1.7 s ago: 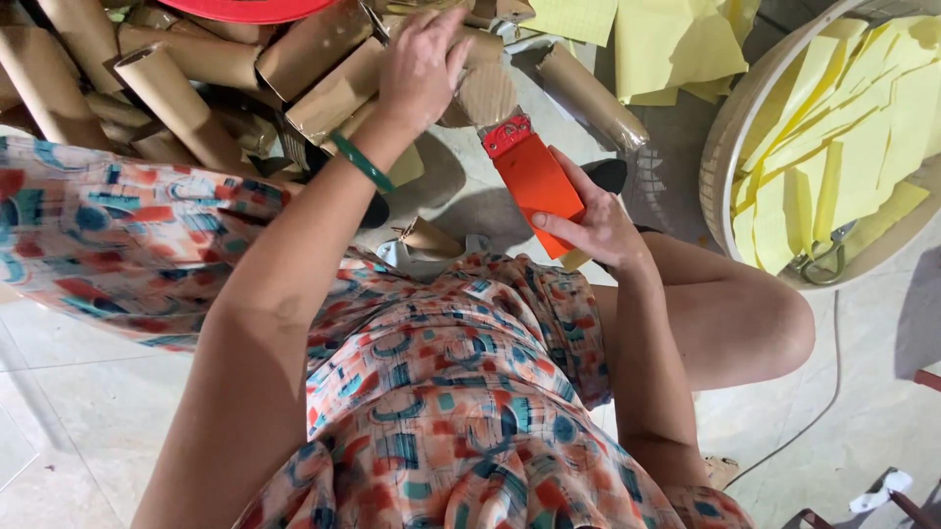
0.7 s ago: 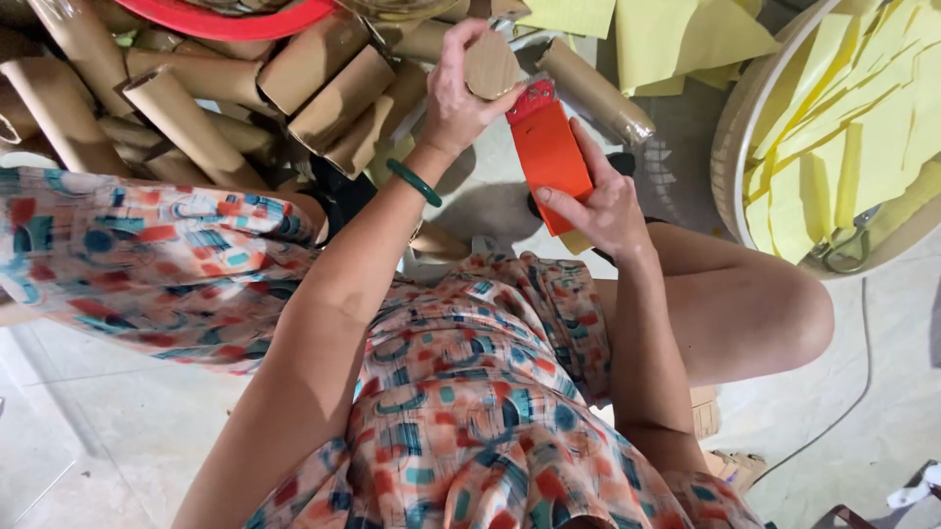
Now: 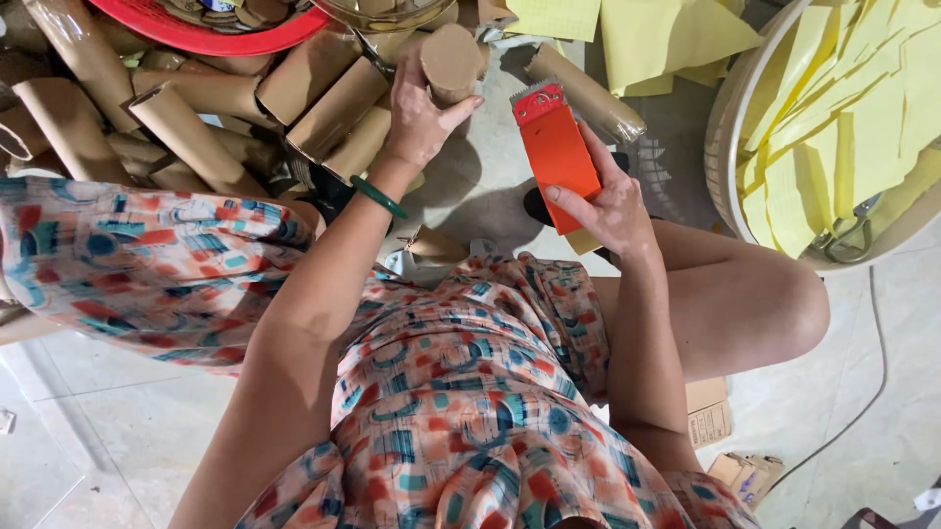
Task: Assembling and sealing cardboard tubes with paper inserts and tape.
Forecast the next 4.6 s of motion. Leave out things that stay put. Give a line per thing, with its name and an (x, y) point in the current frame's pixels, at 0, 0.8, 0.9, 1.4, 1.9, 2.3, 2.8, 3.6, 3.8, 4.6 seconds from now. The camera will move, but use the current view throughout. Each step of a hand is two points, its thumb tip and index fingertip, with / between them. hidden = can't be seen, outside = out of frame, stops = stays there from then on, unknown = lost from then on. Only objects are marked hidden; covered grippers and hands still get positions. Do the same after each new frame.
orange tape dispenser: (559, 159) (658, 129) (657, 124) (654, 116) (643, 127) (633, 125) (627, 124) (629, 133) (636, 136) (626, 141)
cardboard tube with brown cap: (448, 66) (497, 65) (504, 70) (529, 126) stops
brown cardboard tube: hidden hidden hidden hidden (421, 99) (421, 99) (421, 99) (417, 111) (446, 122) (459, 132)
left hand: (481, 101)/(435, 40) (486, 80)/(438, 31) (506, 91)/(470, 40) (471, 117)/(459, 88) (409, 124)/(407, 107) (390, 170)/(397, 124) (385, 120)/(383, 98) (418, 176)/(398, 117) (452, 148)/(419, 124) (441, 104)/(463, 135)
right hand: (547, 191)/(583, 123) (642, 164)/(690, 102) (639, 161)/(690, 100) (637, 150)/(684, 88) (628, 155)/(671, 91) (619, 154)/(659, 94) (616, 151)/(652, 95) (615, 158)/(657, 99) (621, 162)/(662, 102) (609, 171)/(653, 107)

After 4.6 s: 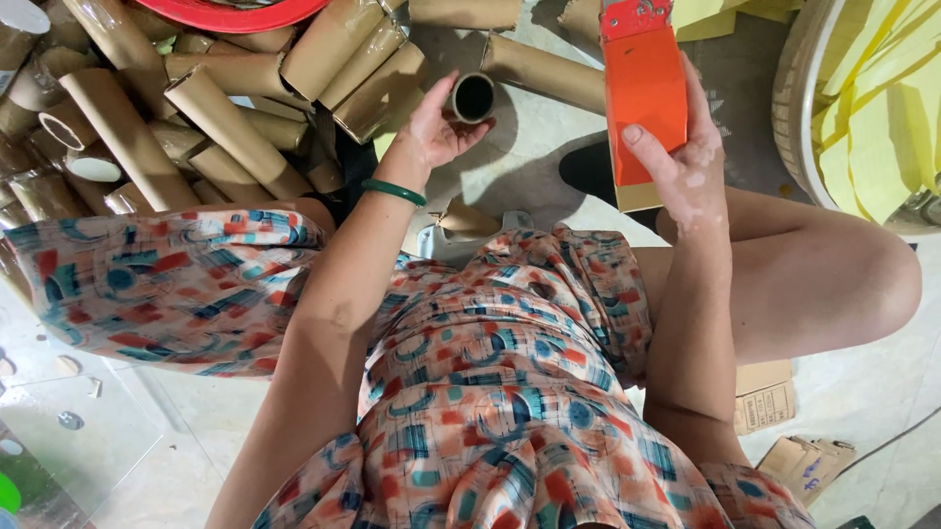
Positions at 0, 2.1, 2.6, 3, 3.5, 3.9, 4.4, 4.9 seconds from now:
orange tape dispenser: (644, 97) (613, 74) (610, 79) (612, 85) (599, 100) (595, 107) (535, 155) (580, 180)
right hand: (623, 133)/(677, 56) (596, 115)/(649, 40) (593, 119)/(646, 44) (593, 128)/(643, 49) (586, 139)/(630, 58) (582, 151)/(622, 71) (550, 218)/(562, 118) (591, 230)/(594, 135)

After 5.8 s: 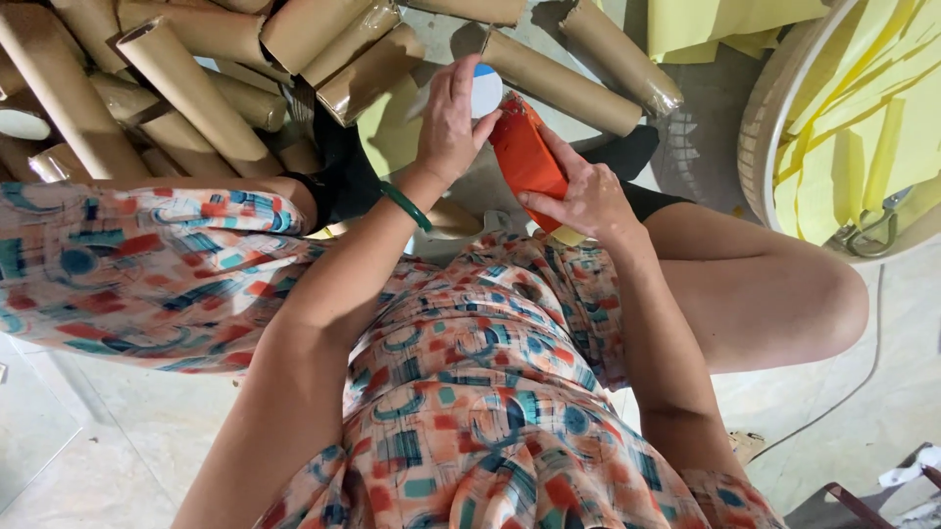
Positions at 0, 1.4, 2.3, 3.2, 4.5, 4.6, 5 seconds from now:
orange tape dispenser: (529, 165) (602, 177) (541, 165) (558, 153) (558, 176) (563, 176) (571, 168)
brown cardboard tube: (479, 96) (472, 88) (492, 102) (491, 88) (631, 20) (636, 18) (585, 16)
blue and white paper disc: (482, 91) (472, 85) (494, 101) (491, 87) outside outside (572, 9)
left hand: (499, 114)/(474, 54) (414, 29)/(415, 30) (527, 101)/(511, 61) (511, 101)/(494, 49) (613, 24)/(594, 4) (615, 26)/(587, 3) (602, 41)/(567, 11)
right hand: (519, 200)/(544, 124) (606, 222)/(610, 129) (532, 194)/(554, 123) (542, 194)/(574, 118) (538, 204)/(558, 126) (539, 203)/(559, 123) (552, 196)/(576, 117)

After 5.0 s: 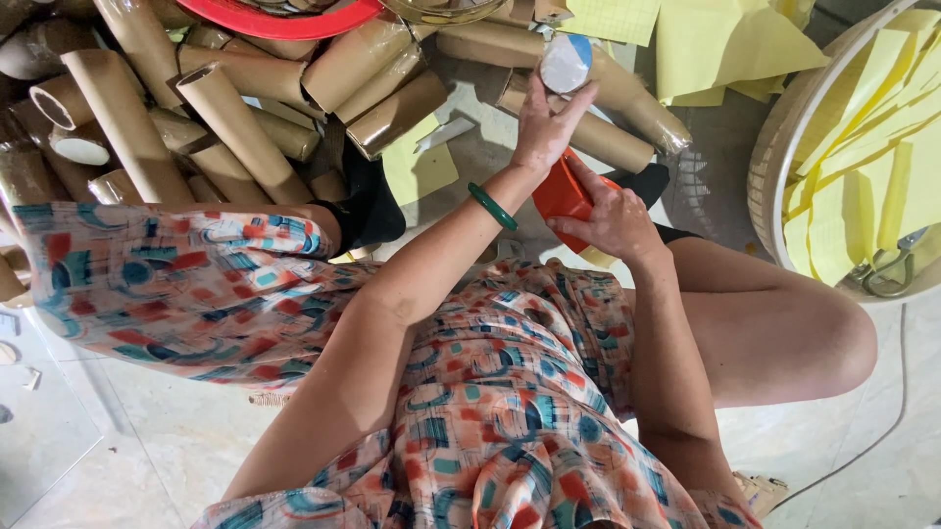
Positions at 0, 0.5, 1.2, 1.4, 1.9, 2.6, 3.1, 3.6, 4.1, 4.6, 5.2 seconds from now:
orange tape dispenser: (569, 200) (569, 186) (577, 185) (578, 187) (581, 177) (581, 177) (578, 189) (580, 190) (583, 177) (587, 169) (596, 145)
brown cardboard tube: (576, 68) (557, 71) stops
long cardboard tube: hidden hidden (539, 17) (539, 17) outside (536, 54) (552, 104) (496, 115) (490, 84) (512, 136) (535, 188)
left hand: (593, 88)/(562, 65) (488, 101)/(442, 95) (501, 73)/(491, 53) (515, 54)/(508, 38) (529, 13)/(537, 0) (495, 136)/(495, 141) (468, 104)/(488, 39) (497, 123)/(530, 87) (504, 137)/(547, 110) (521, 133)/(568, 70) (468, 6)/outside
right hand: (552, 226)/(572, 154) (558, 223)/(587, 152) (561, 223)/(594, 151) (560, 222)/(596, 154) (560, 218)/(597, 151) (561, 212)/(597, 145) (562, 219)/(596, 148) (566, 226)/(596, 159) (567, 213)/(602, 144) (575, 204)/(606, 135) (583, 185)/(622, 120)

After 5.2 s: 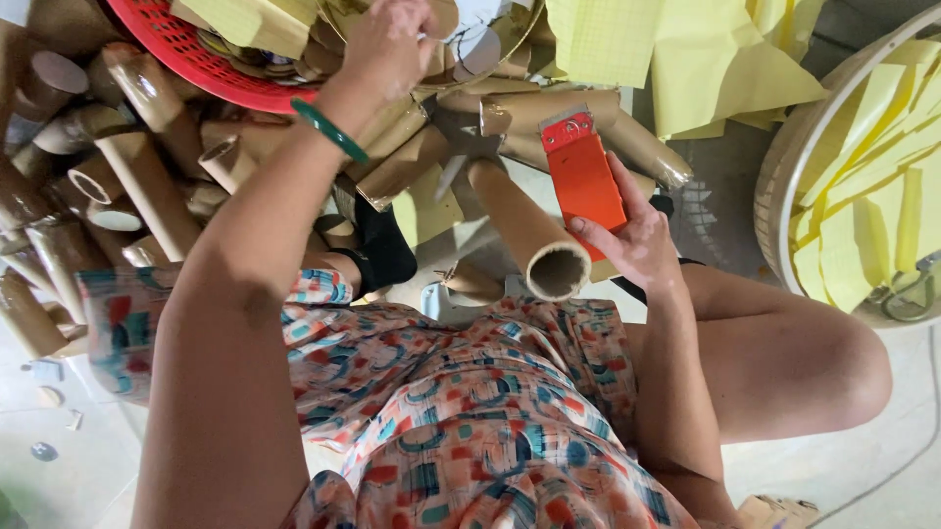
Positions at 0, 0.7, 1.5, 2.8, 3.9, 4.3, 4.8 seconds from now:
orange tape dispenser: (585, 182) (590, 183) (582, 189) (587, 172) (602, 192) (602, 192) (622, 278)
long cardboard tube: (526, 226) (486, 168) (490, 136) (499, 156) (484, 139) (487, 143) hidden
left hand: (450, 54)/(445, 31) (503, 214)/(497, 156) (495, 196)/(467, 103) outside (483, 175)/(494, 88) (486, 185)/(499, 100) (543, 167)/(545, 117)
right hand: (574, 223)/(611, 155) (576, 216)/(621, 149) (565, 221)/(610, 150) (574, 203)/(618, 134) (588, 228)/(635, 153) (586, 232)/(637, 155) (632, 368)/(658, 236)

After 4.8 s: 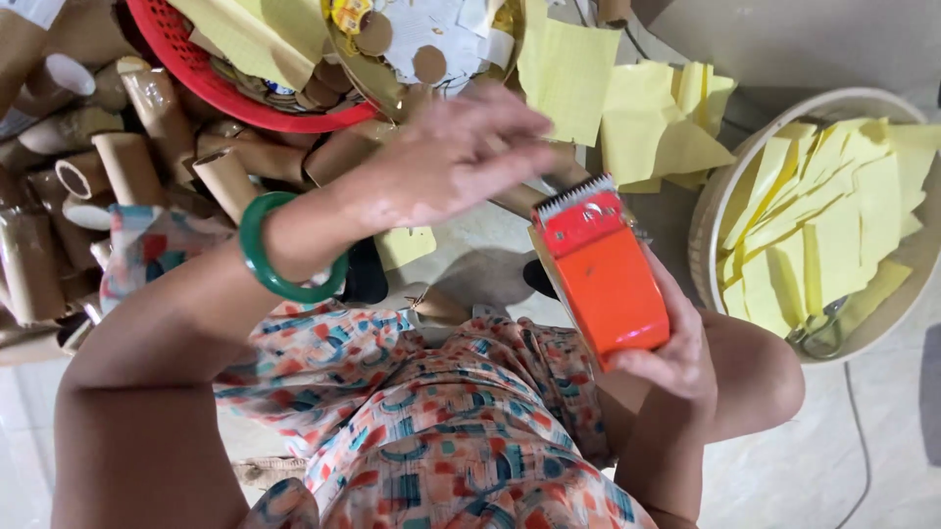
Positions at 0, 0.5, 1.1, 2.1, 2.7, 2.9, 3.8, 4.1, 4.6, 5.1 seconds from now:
orange tape dispenser: (603, 276) (590, 267) (601, 275) (544, 237) (550, 231) (568, 221) (607, 231) (596, 230) (633, 241) (566, 225)
long cardboard tube: hidden hidden (470, 154) (462, 120) (474, 147) (475, 152) (427, 170) stops
brown cardboard disc: hidden hidden (493, 137) (477, 92) (486, 137) (487, 145) (462, 159) stops
left hand: (545, 163)/(541, 132) (542, 154)/(551, 156) (433, 52)/(425, 79) (516, 115)/(490, 56) (526, 159)/(495, 105) (514, 180)/(501, 111) (480, 216)/(491, 89) (530, 129)/(526, 108) (472, 89)/(482, 101) (425, 135)/(430, 132)
right hand: (616, 353)/(630, 244) (607, 353)/(629, 234) (623, 335)/(627, 231) (546, 293)/(569, 208) (544, 279)/(558, 185) (546, 276)/(558, 191) (632, 291)/(638, 197) (627, 306)/(623, 194) (686, 320)/(667, 202) (581, 276)/(578, 190)

